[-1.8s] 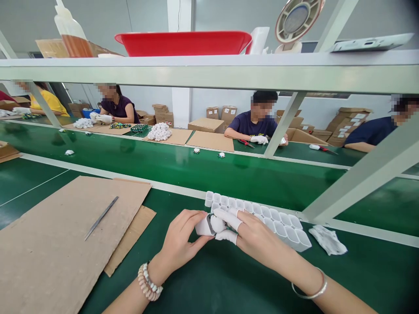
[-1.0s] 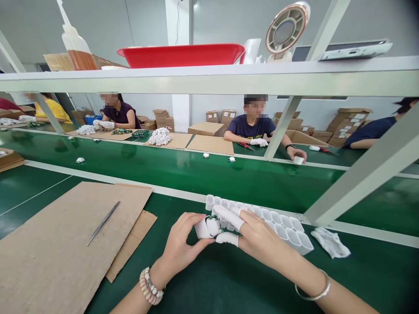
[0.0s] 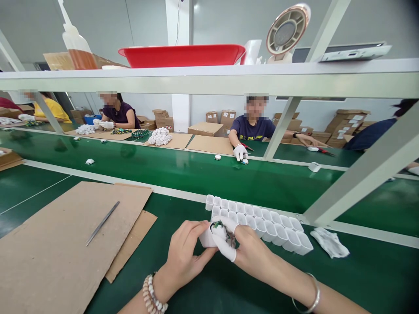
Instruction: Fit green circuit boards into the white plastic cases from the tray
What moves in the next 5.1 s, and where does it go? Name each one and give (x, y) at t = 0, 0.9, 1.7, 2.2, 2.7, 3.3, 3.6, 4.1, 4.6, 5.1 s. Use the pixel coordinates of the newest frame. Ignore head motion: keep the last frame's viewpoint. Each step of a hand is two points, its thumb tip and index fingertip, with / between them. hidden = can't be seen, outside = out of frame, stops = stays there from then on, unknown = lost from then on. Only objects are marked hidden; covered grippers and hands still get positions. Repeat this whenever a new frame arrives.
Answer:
white plastic case: (208, 236) (213, 238) (219, 241) (218, 240) (220, 240) (226, 243) (225, 243) (224, 241) (218, 230) (205, 204)
green circuit board with white padding: (218, 230) (217, 234) (219, 239) (217, 237) (217, 236) (219, 237) (220, 238) (218, 239) (213, 228) (197, 202)
left hand: (212, 242)/(211, 225) (218, 247)/(210, 226) (221, 251)/(211, 228) (217, 247)/(210, 226) (213, 246)/(214, 230) (216, 248)/(214, 230) (216, 250)/(215, 231) (215, 245)/(212, 227) (211, 239)/(211, 223) (198, 207)/(191, 196)
right hand: (219, 242)/(216, 240) (221, 224)/(204, 217) (214, 232)/(201, 224) (217, 232)/(203, 215) (214, 240)/(202, 219) (215, 241)/(203, 224) (213, 241)/(202, 221) (219, 235)/(203, 216) (218, 232)/(204, 219) (203, 248)/(196, 247)

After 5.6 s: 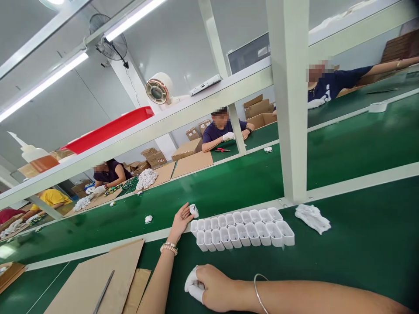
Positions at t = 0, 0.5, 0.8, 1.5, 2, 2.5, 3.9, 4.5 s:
white plastic case: (194, 228) (194, 228) (194, 236) (196, 234) (194, 234) (163, 222) (157, 245) (157, 245)
green circuit board with white padding: (149, 219) (149, 219) (149, 219) (149, 219) (183, 201) (201, 204) (202, 228) (203, 228)
left hand: (195, 214)/(191, 204) (197, 245)/(194, 222) (197, 246)/(194, 227) (199, 248)/(194, 230) (197, 247)/(192, 232) (162, 230)/(159, 217) (146, 254)/(154, 230) (145, 253)/(154, 229)
right hand: (194, 292)/(185, 296) (193, 292)/(186, 297) (188, 305)/(185, 302) (161, 224)/(162, 218) (161, 217)/(161, 211) (179, 226)/(174, 209) (166, 255)/(163, 250) (171, 252)/(161, 249)

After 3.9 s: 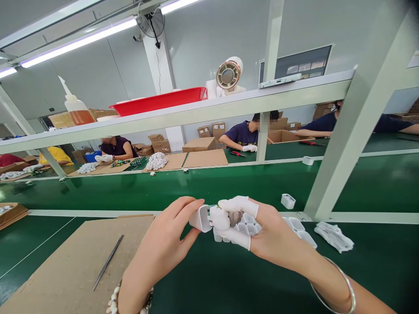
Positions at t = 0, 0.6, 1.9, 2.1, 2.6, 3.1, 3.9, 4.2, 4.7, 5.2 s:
white plastic case: (200, 218) (201, 218) (202, 221) (201, 220) (204, 224) (206, 226) (215, 234) (217, 233) (216, 229) (215, 222)
green circuit board with white padding: (219, 218) (217, 219) (215, 221) (215, 221) (219, 224) (224, 226) (225, 232) (226, 230) (222, 227) (221, 222)
left hand: (194, 223)/(205, 203) (195, 222)/(206, 203) (196, 224)/(206, 206) (196, 226)/(205, 207) (205, 234)/(212, 211) (204, 233)/(212, 212) (210, 233)/(223, 216) (218, 236)/(227, 215) (216, 236)/(223, 213) (211, 225)/(220, 206)
right hand: (224, 227)/(222, 222) (227, 226)/(220, 221) (225, 226)/(218, 225) (224, 231)/(216, 219) (223, 236)/(217, 210) (232, 239)/(218, 209) (229, 265)/(212, 185) (230, 254)/(209, 188) (223, 234)/(206, 191) (224, 221)/(208, 192)

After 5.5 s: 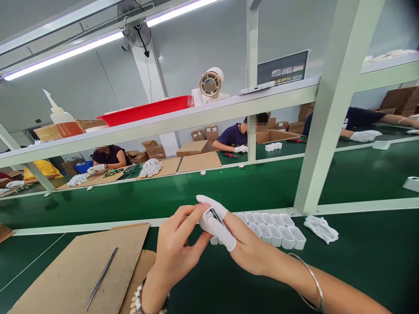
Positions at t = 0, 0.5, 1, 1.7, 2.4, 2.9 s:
white plastic case: (209, 221) (209, 221) (208, 224) (205, 259) (207, 260) (193, 210)
green circuit board with white padding: (213, 216) (213, 216) (209, 224) (211, 248) (212, 250) (194, 205)
left hand: (206, 226)/(209, 208) (207, 226)/(210, 207) (206, 229)/(208, 207) (195, 270)/(184, 242) (197, 268)/(185, 244) (192, 216)/(185, 207)
right hand: (209, 225)/(198, 198) (210, 223)/(197, 197) (212, 220)/(197, 195) (210, 243)/(206, 233) (205, 246)/(195, 233) (295, 209)/(285, 202)

